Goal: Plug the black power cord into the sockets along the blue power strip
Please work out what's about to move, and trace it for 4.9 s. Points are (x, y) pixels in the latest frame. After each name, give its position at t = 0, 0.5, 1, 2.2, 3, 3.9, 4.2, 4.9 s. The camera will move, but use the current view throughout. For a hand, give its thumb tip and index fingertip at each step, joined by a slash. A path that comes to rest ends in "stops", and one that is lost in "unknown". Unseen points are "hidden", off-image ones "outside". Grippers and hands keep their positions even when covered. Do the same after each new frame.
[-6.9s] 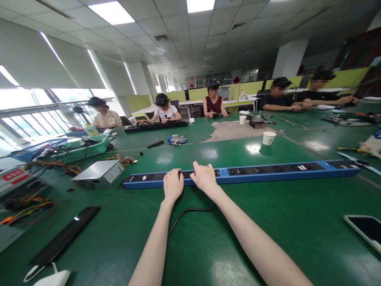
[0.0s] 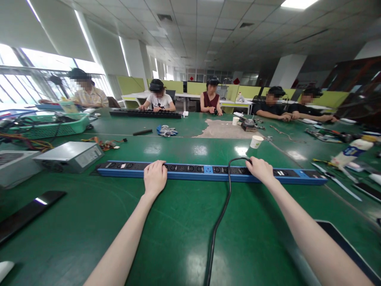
black power cord: (226, 207) (224, 208) (225, 205) (242, 214) (254, 216) (250, 217) (262, 218) (290, 220)
right hand: (247, 162)/(251, 165) (247, 164)/(251, 166) (248, 163)/(252, 167) (284, 166)/(284, 166) (276, 171)/(273, 167) (271, 171)/(271, 169) unknown

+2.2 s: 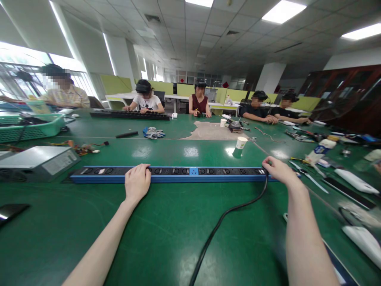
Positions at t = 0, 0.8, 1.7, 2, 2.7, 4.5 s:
black power cord: (226, 213) (238, 214) (234, 215) (245, 215) (270, 216) (280, 215)
right hand: (263, 165)/(263, 165) (256, 170)/(254, 166) (252, 170)/(252, 168) unknown

